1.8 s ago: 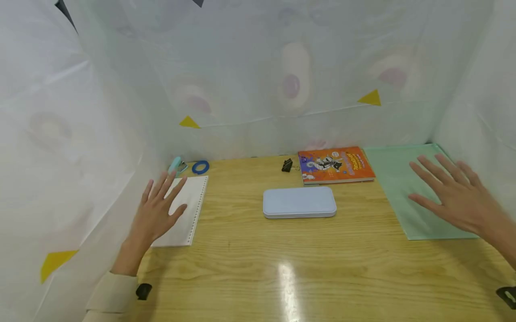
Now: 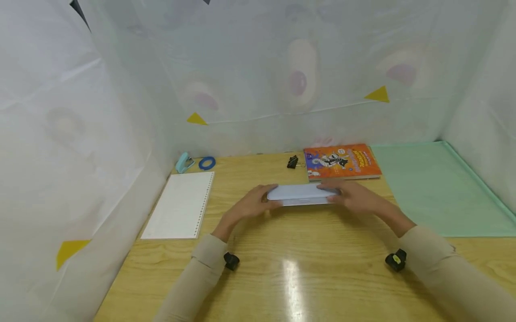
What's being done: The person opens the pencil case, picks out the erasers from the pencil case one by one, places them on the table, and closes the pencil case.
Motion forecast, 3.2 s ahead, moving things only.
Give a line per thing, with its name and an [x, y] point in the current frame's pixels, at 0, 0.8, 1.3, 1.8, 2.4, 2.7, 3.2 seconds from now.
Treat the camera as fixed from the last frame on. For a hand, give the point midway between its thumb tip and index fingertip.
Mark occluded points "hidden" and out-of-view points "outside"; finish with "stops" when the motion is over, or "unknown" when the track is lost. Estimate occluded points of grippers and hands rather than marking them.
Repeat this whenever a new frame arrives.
light blue pencil case: [302, 194] [295, 192] [292, 192] [292, 192] [302, 193] stops
pale green eraser: hidden hidden hidden hidden hidden [328, 197] [327, 208]
bright pink eraser: hidden hidden hidden hidden hidden [307, 197] [307, 208]
white eraser: hidden hidden hidden hidden hidden [285, 198] [286, 208]
right hand: [325, 192] [308, 191] [306, 192] [306, 190] [314, 186] [319, 178] [331, 164]

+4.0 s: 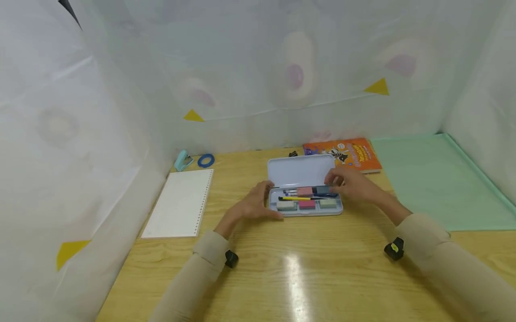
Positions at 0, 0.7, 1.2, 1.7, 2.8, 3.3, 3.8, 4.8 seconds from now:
dark blue eraser: [324, 190] [331, 188] [338, 189] [348, 183] hidden [350, 183] stops
light pink eraser: [305, 191] [305, 191] [305, 191] [305, 191] [305, 191] [305, 191] [306, 193] [329, 184]
right hand: [330, 185] [336, 189] [344, 187] [355, 181] [332, 184] [310, 192] [311, 193] [334, 180]

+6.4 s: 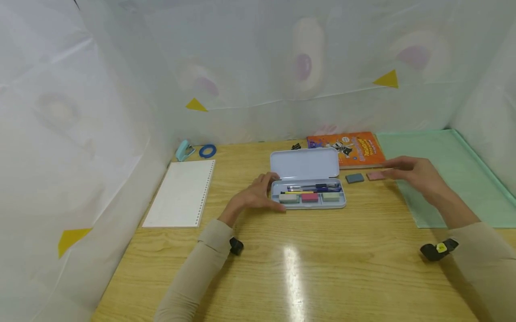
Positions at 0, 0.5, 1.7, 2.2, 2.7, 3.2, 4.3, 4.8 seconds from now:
pale green eraser: [331, 197] [331, 197] [350, 192] [358, 186] stops
right hand: [384, 168] [349, 185] [354, 189] [364, 184] [368, 182] [345, 192] [339, 199] [337, 200]

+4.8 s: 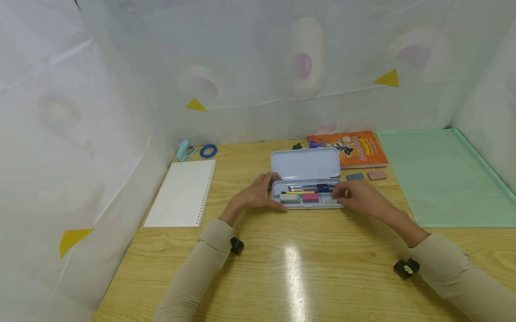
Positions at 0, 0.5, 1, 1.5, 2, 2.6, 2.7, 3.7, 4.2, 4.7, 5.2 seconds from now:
pale green printed eraser: [332, 199] [339, 197] [343, 198] [365, 187] [380, 183] stops
bright pink eraser: [310, 197] [310, 197] [310, 197] [310, 197] [310, 197] [310, 197] [310, 197] [311, 197] [316, 197] [329, 192] [358, 190]
right hand: [338, 200] [346, 193] [350, 194] [372, 183] [388, 179] [385, 179] [369, 183] [315, 196] [318, 196] [335, 190] [362, 188]

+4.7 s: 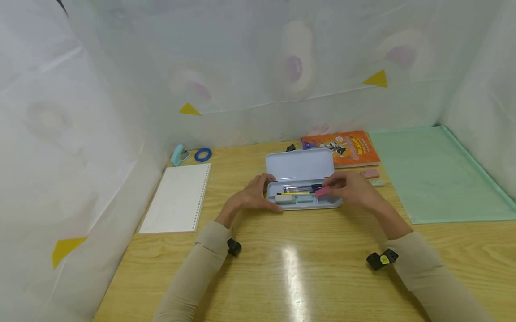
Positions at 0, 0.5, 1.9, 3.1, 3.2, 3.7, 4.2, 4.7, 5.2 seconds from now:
bright pink eraser: [323, 191] [351, 188] hidden [356, 194] stops
light blue eraser: [305, 199] [305, 199] [305, 199] [304, 200] [304, 200] [307, 200] [315, 199] [321, 192] [350, 184]
right hand: [329, 190] [356, 187] [334, 190] [308, 201] [308, 201] [312, 197] [320, 194] [329, 191] [356, 182]

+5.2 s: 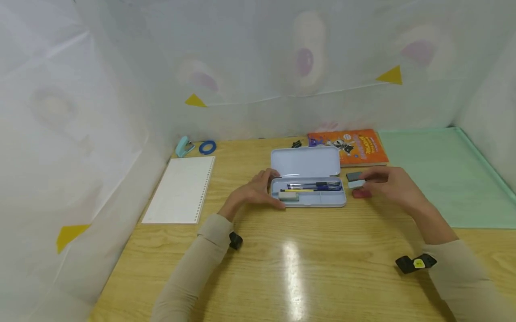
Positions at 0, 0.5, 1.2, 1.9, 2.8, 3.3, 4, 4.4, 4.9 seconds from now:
light blue eraser: [356, 183] [381, 188] [384, 192] [384, 192] [384, 192] [384, 192] hidden hidden hidden
white eraser: [288, 196] [288, 196] [288, 196] [288, 196] [292, 195] [301, 193] [350, 186] [363, 197] [363, 202]
right hand: [363, 182] [388, 185] [393, 181] [314, 189] [299, 194] [309, 190] [357, 184] [369, 193] [373, 198]

